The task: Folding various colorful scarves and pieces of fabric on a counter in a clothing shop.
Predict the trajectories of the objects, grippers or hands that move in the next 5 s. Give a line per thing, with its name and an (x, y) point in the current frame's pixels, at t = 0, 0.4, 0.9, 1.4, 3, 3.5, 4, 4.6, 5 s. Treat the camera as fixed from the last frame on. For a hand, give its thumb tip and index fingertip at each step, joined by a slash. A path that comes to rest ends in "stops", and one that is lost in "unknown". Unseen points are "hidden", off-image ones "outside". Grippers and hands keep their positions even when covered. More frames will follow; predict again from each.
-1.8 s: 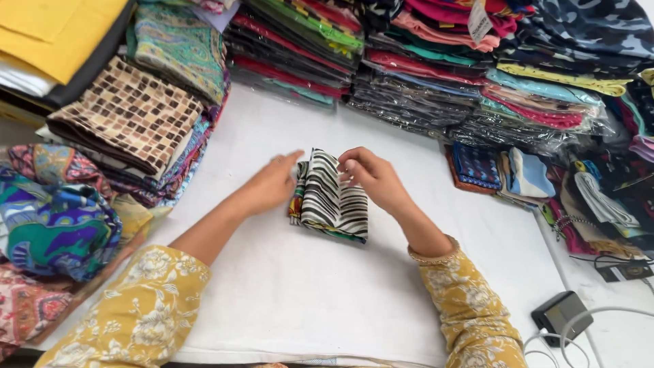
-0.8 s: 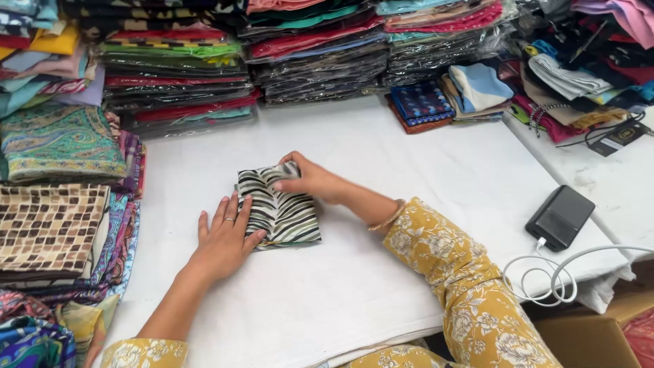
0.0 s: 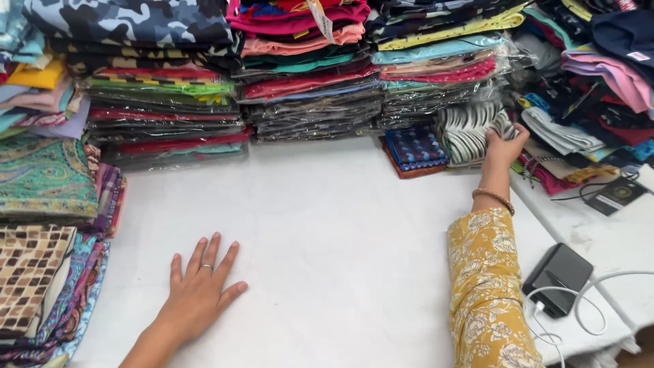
black and white zebra-striped scarf: (472, 133) (473, 120) (488, 133) (474, 138) stops
plain dark red cloth: hidden hidden hidden hidden outside outside hidden (274, 240) (262, 233)
right hand: (491, 127)/(518, 119) (479, 114)/(495, 102) (447, 116)/(456, 110) (441, 116)/(448, 119) (283, 305)/(257, 283) (278, 305)/(253, 283) (279, 290)/(254, 264) (315, 180)/(307, 172) (280, 234)/(278, 231)

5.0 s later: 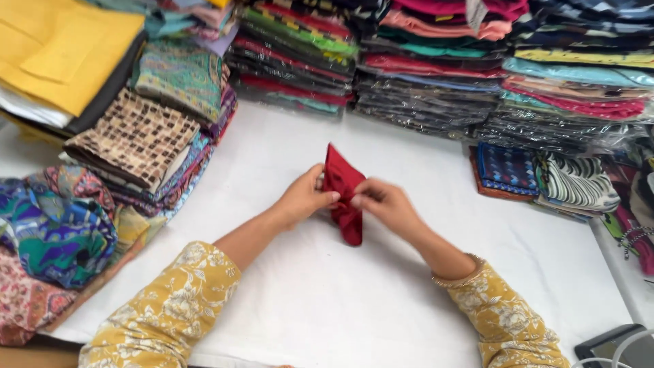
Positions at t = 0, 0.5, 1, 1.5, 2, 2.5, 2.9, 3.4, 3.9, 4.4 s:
plain dark red cloth: (345, 192) (343, 186) (349, 182) (355, 184) (346, 184) (324, 183) (322, 185) (325, 182) (324, 183) (420, 179)
left hand: (335, 192)/(335, 173) (283, 158)/(294, 148) (338, 195)/(340, 170) (309, 171)/(304, 149) (288, 155)/(293, 144) (294, 152)/(298, 141) (301, 157)/(306, 152) (294, 167)/(299, 156) (292, 164)/(297, 149) (293, 165)/(294, 147)
right hand: (358, 200)/(357, 198) (419, 160)/(416, 161) (363, 194)/(362, 168) (409, 176)/(417, 173) (380, 168)/(386, 141) (312, 163)/(314, 141) (316, 175)/(306, 155) (332, 154)/(331, 142) (319, 167)/(321, 155) (429, 163)/(429, 155)

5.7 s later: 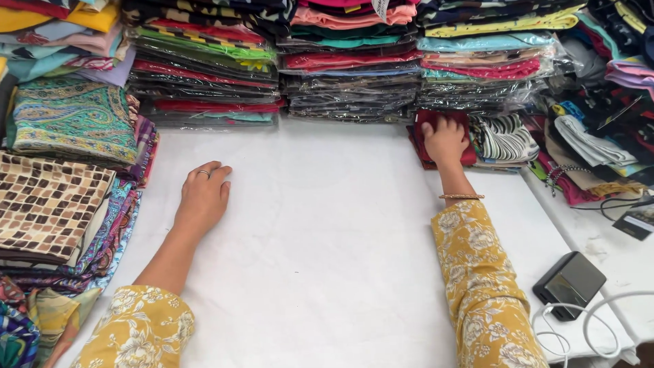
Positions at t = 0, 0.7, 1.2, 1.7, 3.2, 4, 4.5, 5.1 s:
pink floral patterned scarf: hidden hidden hidden hidden outside (303, 192) (316, 191) (306, 193)
left hand: (227, 186)/(229, 171) (227, 183)/(230, 169) (226, 182)/(229, 167) (226, 183)/(229, 168) outside (300, 169)/(292, 147) (299, 191)/(300, 170) (262, 152)/(266, 142)
right hand: (426, 127)/(440, 118) (417, 130)/(426, 117) (418, 129)/(420, 120) (433, 122)/(436, 121) (272, 357)/(234, 343) (343, 161)/(336, 153) (343, 186)/(340, 158) (369, 170)/(358, 162)

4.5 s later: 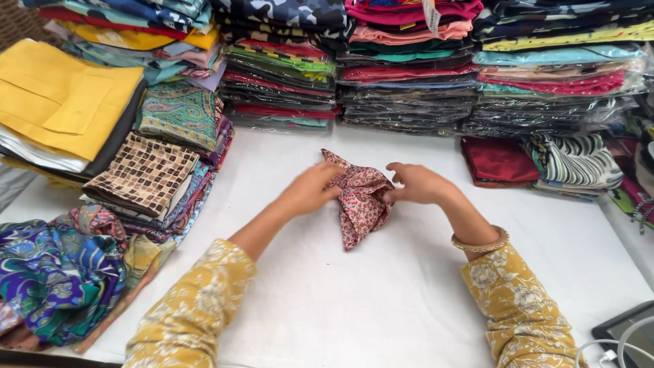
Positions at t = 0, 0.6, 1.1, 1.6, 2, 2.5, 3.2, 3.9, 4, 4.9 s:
pink floral patterned scarf: (360, 198) (342, 191) (346, 180) (352, 171) (333, 190) (317, 183) (333, 185) (335, 186) (335, 187) (497, 152)
left hand: (340, 192)/(344, 173) (309, 150)/(314, 143) (296, 152)/(296, 145) (289, 180)/(297, 176) (293, 172)/(294, 168) (295, 167)/(296, 165) (307, 180)/(314, 167) (305, 182)/(315, 162) (305, 181)/(313, 158) (296, 167)/(300, 157)
right hand: (383, 193)/(384, 167) (406, 177)/(397, 169) (414, 168)/(414, 164) (430, 188)/(422, 186) (398, 183)/(389, 178) (311, 199)/(300, 197) (361, 171)/(369, 161) (335, 168)/(342, 153) (337, 170)/(342, 160) (532, 151)/(534, 144)

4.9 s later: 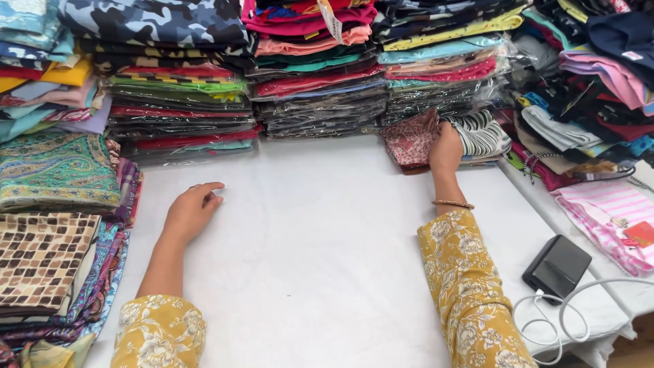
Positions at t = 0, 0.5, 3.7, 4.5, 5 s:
red paisley scarf: hidden hidden hidden (275, 198) (284, 185)
cream cloth: hidden hidden hidden (218, 220) (150, 200)
left hand: (221, 202)/(222, 189) (221, 198)/(223, 188) (165, 132)/(177, 106) (221, 215)/(211, 191) (133, 178)/(129, 168)
right hand: (440, 135)/(439, 129) (402, 129)/(408, 131) (267, 264)/(247, 249) (290, 205)/(285, 189) (332, 143)/(330, 143)

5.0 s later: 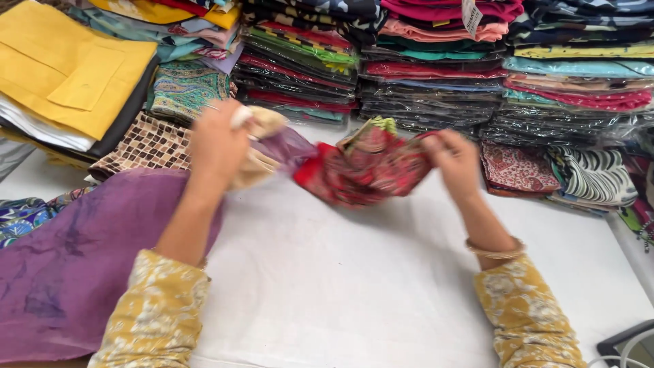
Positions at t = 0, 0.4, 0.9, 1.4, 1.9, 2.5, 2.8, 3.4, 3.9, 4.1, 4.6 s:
red paisley scarf: (366, 170) (545, 189) (609, 217) (446, 236) (411, 234) (380, 202) (376, 206) (368, 205) (370, 209) (370, 207) (387, 199)
sheer purple scarf: (92, 256) (108, 264) stops
cream cloth: (255, 148) (245, 191) (245, 191) (245, 191) (245, 191) (245, 191) (245, 191) (245, 191) (245, 191) hidden hidden
lime green zebra-print cloth: (376, 128) (376, 128) (396, 189) (178, 194) (172, 196) stops
light grey cloth: hidden (362, 166) (350, 161) (268, 171) (131, 189) stops
left hand: (246, 126)/(245, 116) (351, 172)/(359, 142) (365, 179)/(375, 177) (159, 210)/(164, 177) (334, 216)/(366, 213) (271, 199)/(283, 186) (297, 203)/(304, 187) (281, 195)/(285, 169) (287, 163)/(289, 163) (282, 176)/(278, 161) (288, 164)/(284, 142)
right hand: (427, 142)/(424, 141) (634, 130)/(637, 143) outside (534, 181)/(522, 157) (460, 260)/(438, 216) (504, 238)/(488, 220) (479, 202)/(473, 190) (473, 195)/(466, 188) (474, 204)/(469, 188) (467, 214)/(471, 203) (516, 193)/(524, 182)

